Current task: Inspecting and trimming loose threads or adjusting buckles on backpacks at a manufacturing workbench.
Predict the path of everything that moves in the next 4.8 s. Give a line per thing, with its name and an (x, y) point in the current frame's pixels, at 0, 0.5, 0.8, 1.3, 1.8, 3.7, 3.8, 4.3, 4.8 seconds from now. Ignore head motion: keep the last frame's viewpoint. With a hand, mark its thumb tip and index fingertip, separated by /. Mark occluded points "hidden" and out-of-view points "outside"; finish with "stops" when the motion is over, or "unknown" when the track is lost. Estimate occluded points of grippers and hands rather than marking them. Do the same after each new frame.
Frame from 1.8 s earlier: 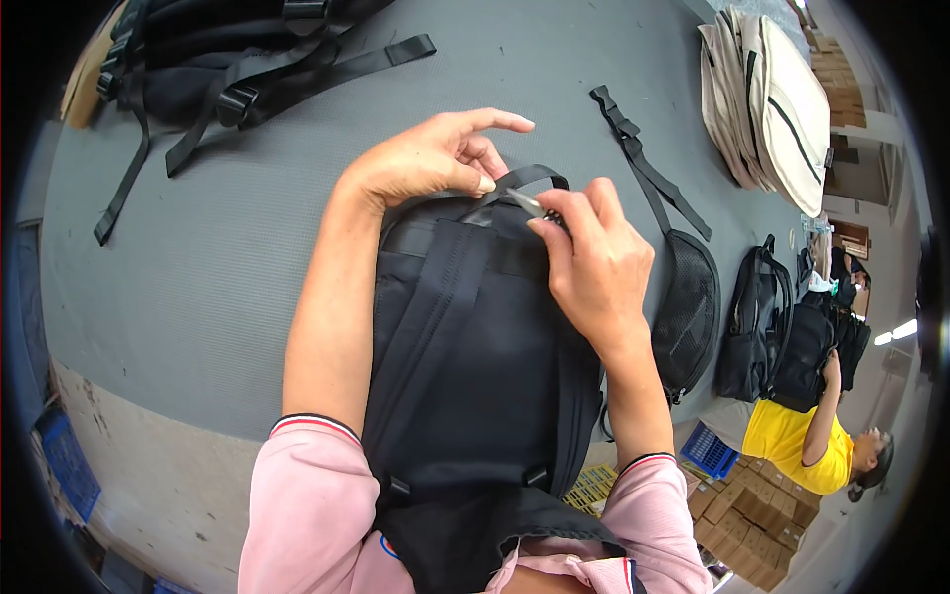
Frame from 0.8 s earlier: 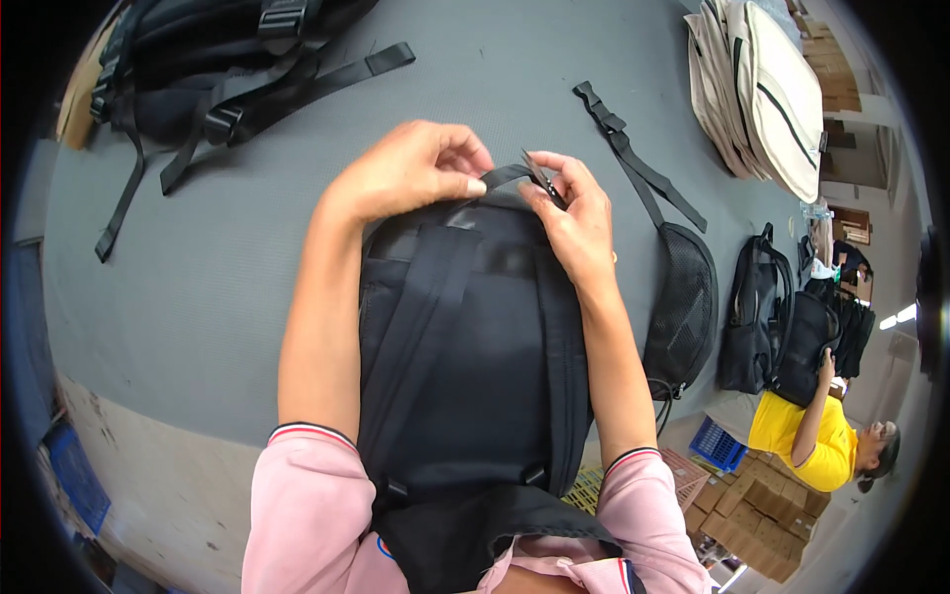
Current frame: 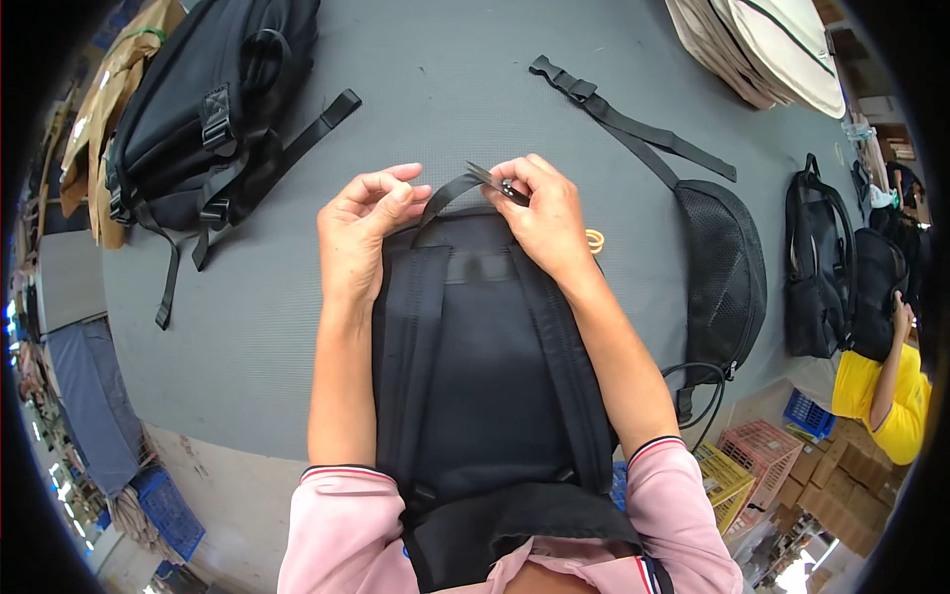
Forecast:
black backpack with top handle: (487, 345) (492, 344) (502, 359) (493, 352) (529, 353) (473, 361) stops
thread snips with orange cord: (499, 184) (506, 182) (464, 190) (466, 190) (466, 181) (459, 215) (454, 212) (442, 212) (497, 182)
left hand: (408, 181)/(410, 187) (434, 211)/(431, 187) (403, 209)/(397, 215) (397, 200)/(392, 206) (407, 198)/(405, 191) (419, 198)/(415, 202) (420, 196)/(414, 200) (416, 195)/(413, 199) (402, 190)/(405, 180)
right hand: (484, 193)/(495, 182) (491, 190)/(499, 180) (460, 198)/(468, 184) (469, 198)/(474, 182) (465, 189)/(471, 181) (467, 228)/(462, 207) (466, 225)/(460, 205) (461, 220)/(455, 205) (489, 199)/(493, 165)

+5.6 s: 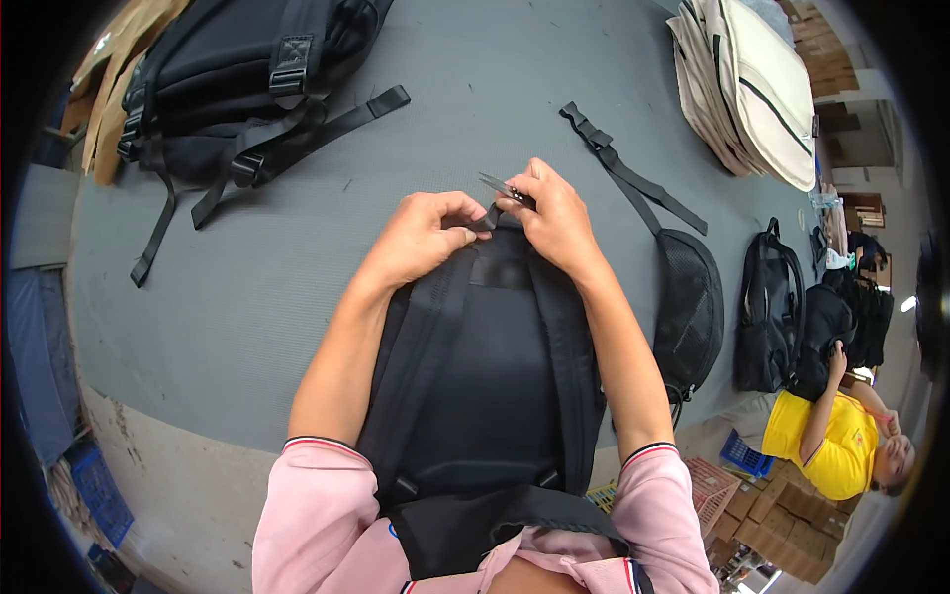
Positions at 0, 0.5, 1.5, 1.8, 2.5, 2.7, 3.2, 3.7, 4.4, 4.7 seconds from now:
thread snips with orange cord: (511, 192) (510, 221) (512, 202) (505, 220) (497, 219) (516, 217) (504, 223) (519, 212) (588, 208) (556, 242)
left hand: (471, 232)/(480, 219) (469, 224)/(479, 210) (475, 222)/(479, 191) (471, 223)/(475, 181) stops
right hand: (513, 201)/(508, 191) (522, 233)/(520, 207) (506, 220)/(514, 202) (518, 230)/(515, 207) (510, 227)/(503, 211) (518, 229)/(519, 208) (510, 232)/(507, 212) (512, 222)/(513, 203) (573, 217)/(585, 200) (544, 246)/(556, 228)

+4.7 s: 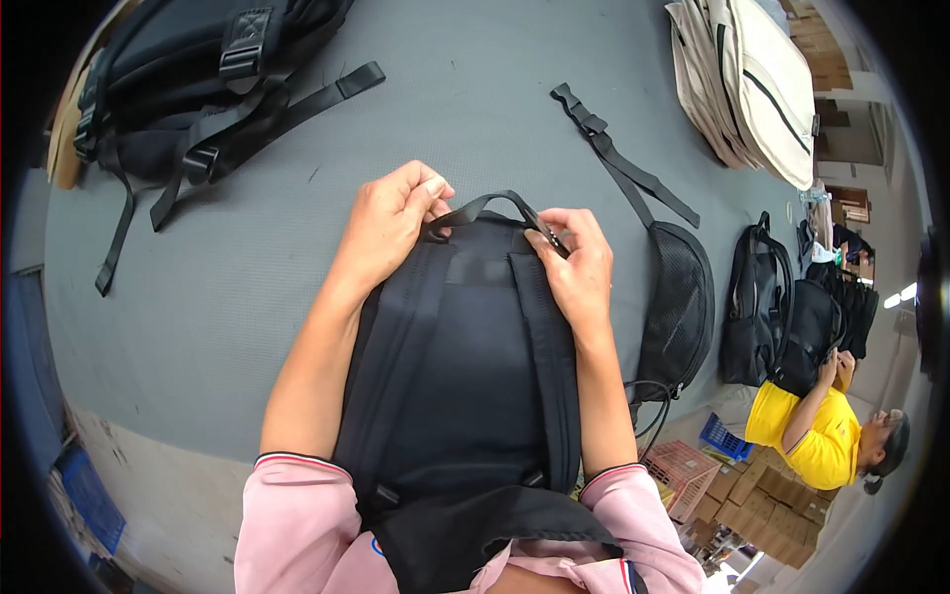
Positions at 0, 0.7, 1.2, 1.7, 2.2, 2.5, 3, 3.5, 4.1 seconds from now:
black backpack with top handle: (463, 356) (481, 363) (467, 357) (460, 353) (456, 352) (457, 379) (453, 399) (460, 394) (478, 433)
thread snips with orange cord: (546, 235) (532, 236) (559, 240) (555, 235) (544, 214) (567, 240) (548, 313) (544, 311) (580, 424)
left hand: (436, 182)/(448, 198) (494, 219)/(504, 197) (523, 193)/(510, 186) (522, 192)/(511, 171) (499, 152)/(493, 143) (415, 281)/(377, 262) (408, 334)/(383, 331) (406, 328)/(380, 333) (400, 454)/(386, 427)
right hand: (533, 238)/(547, 219) (515, 237)/(515, 225) (528, 229)/(538, 223) (531, 232)/(547, 213) (533, 205)/(538, 206) (554, 239)/(564, 244) (524, 326)/(546, 304) (522, 321)/(542, 294) (553, 444)/(560, 418)

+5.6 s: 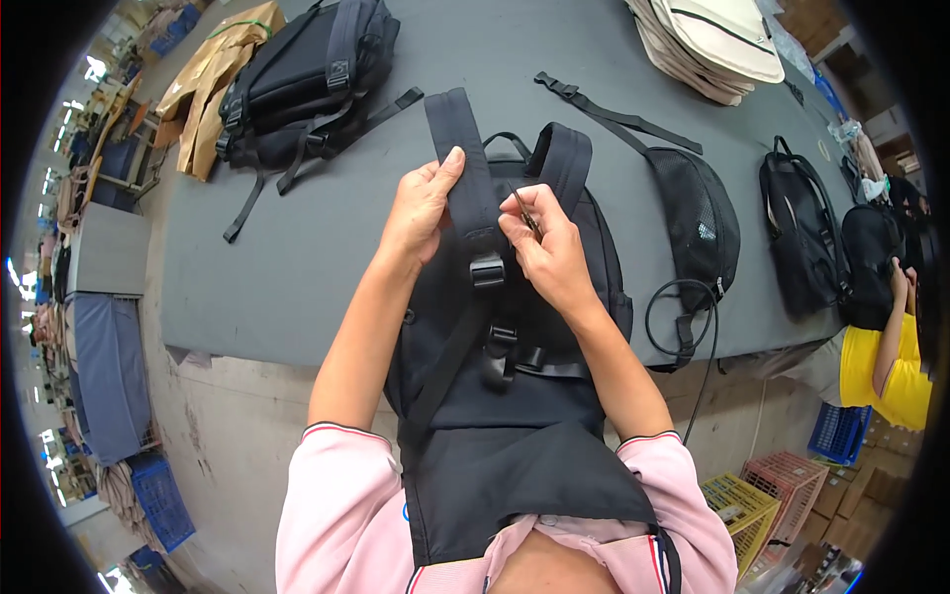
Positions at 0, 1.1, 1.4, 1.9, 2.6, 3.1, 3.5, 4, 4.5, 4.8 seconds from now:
black backpack with top handle: (502, 297) (499, 314) (500, 312) (500, 311) (494, 299) (498, 313) (490, 316) (486, 309) stops
thread snips with orange cord: (528, 218) (553, 274) (544, 273) (550, 281) (506, 272) (504, 254) (490, 288) (532, 308) (517, 315) (506, 318)
left hand: (456, 146)/(470, 172) (504, 288)/(489, 261) (508, 292)/(491, 263) (510, 300)/(486, 278) (483, 335)/(512, 349) (507, 361)/(499, 344) (485, 362)/(471, 327) (477, 343)/(470, 311) stops
right hand: (502, 218)/(507, 212) (542, 283)/(557, 260) (541, 282)/(553, 266) (538, 286)/(553, 270) (494, 289)/(482, 246) (479, 274)/(468, 255) (479, 313)/(471, 284) (520, 320)/(529, 288) (519, 325)/(522, 304) (512, 328)/(512, 307)

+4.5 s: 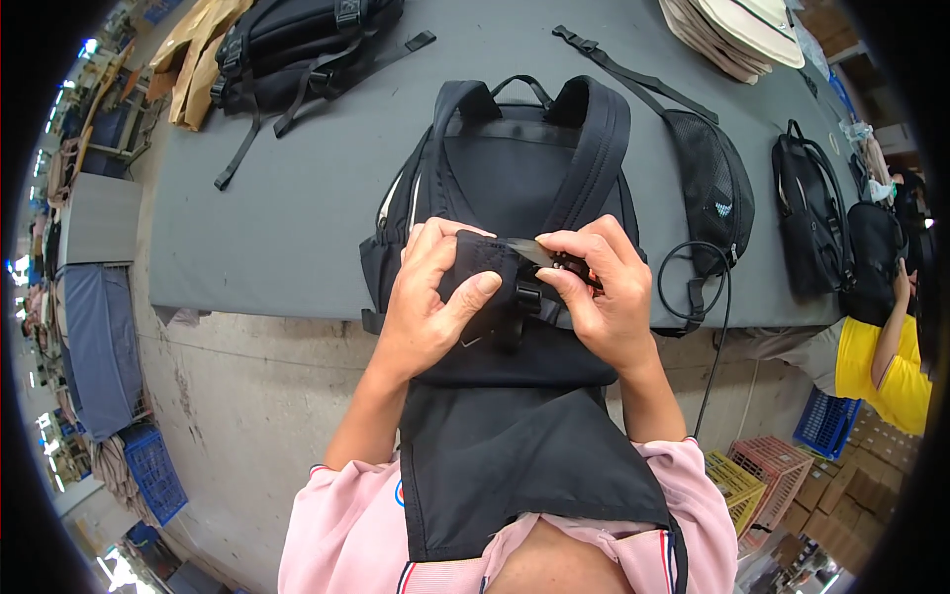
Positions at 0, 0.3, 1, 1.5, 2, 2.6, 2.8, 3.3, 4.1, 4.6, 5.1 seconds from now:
black backpack with top handle: (508, 245) (508, 247) (508, 248) (497, 250) (484, 258) (492, 249) (471, 261) (477, 266) (560, 251) (558, 254) (557, 259)
thread snips with orange cord: (542, 255) (529, 259) (545, 242) (493, 232) (480, 258) (442, 252) (475, 236) (474, 262) (489, 276) (520, 253) (538, 220)
left hand: (501, 283)/(491, 252) (501, 284)/(490, 253) (504, 249)/(489, 215) (372, 150)/(388, 145) (366, 230)/(369, 241) (377, 232)/(370, 226) (375, 236)/(371, 241) (434, 278)/(409, 232) (436, 295)/(439, 241) (481, 245)/(479, 227) (495, 245)/(496, 247)
right hand: (542, 267)/(549, 243) (534, 271)/(537, 246) (546, 255)/(554, 229) (494, 236)/(476, 217) (485, 261)/(464, 236) (463, 255)/(441, 221) (460, 232)/(452, 214) (476, 272)/(474, 243) (477, 288)/(465, 242) (502, 249)/(510, 229) (527, 215)/(536, 186)

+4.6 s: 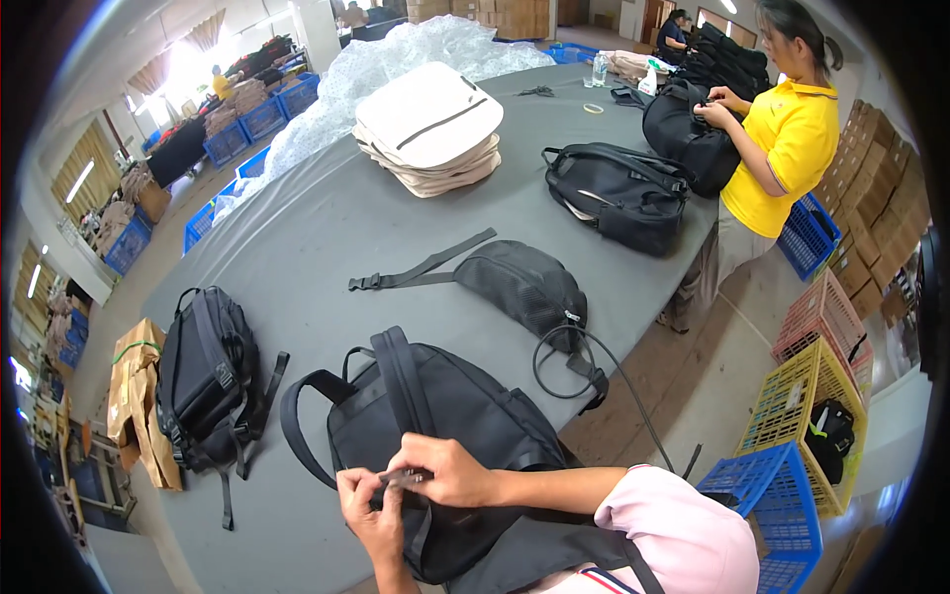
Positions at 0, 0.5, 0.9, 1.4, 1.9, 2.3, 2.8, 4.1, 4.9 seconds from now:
black backpack with top handle: (442, 453) (448, 454) (423, 451) (410, 477) (406, 486) (418, 481) (398, 481) (415, 454) (408, 467)
thread snips with orange cord: (410, 477) (410, 448) (428, 470) (416, 465) (438, 493) (432, 528) (413, 481) (432, 511) (428, 525)
left hand: (395, 484)/(386, 476) (404, 477)/(408, 476) (399, 467)/(405, 462) (405, 477)/(411, 470) (309, 452)/(305, 438) (420, 550)/(408, 565) (372, 529)/(408, 546) (383, 510)/(385, 520) (371, 523)/(388, 534)
right hand: (399, 482)/(393, 469) (403, 450)/(392, 433) (411, 485)/(414, 480) (421, 469)/(412, 457) (438, 504)/(423, 487) (439, 535)/(419, 527) (409, 503)/(403, 499) (431, 518)/(423, 512) (436, 528)/(417, 517)

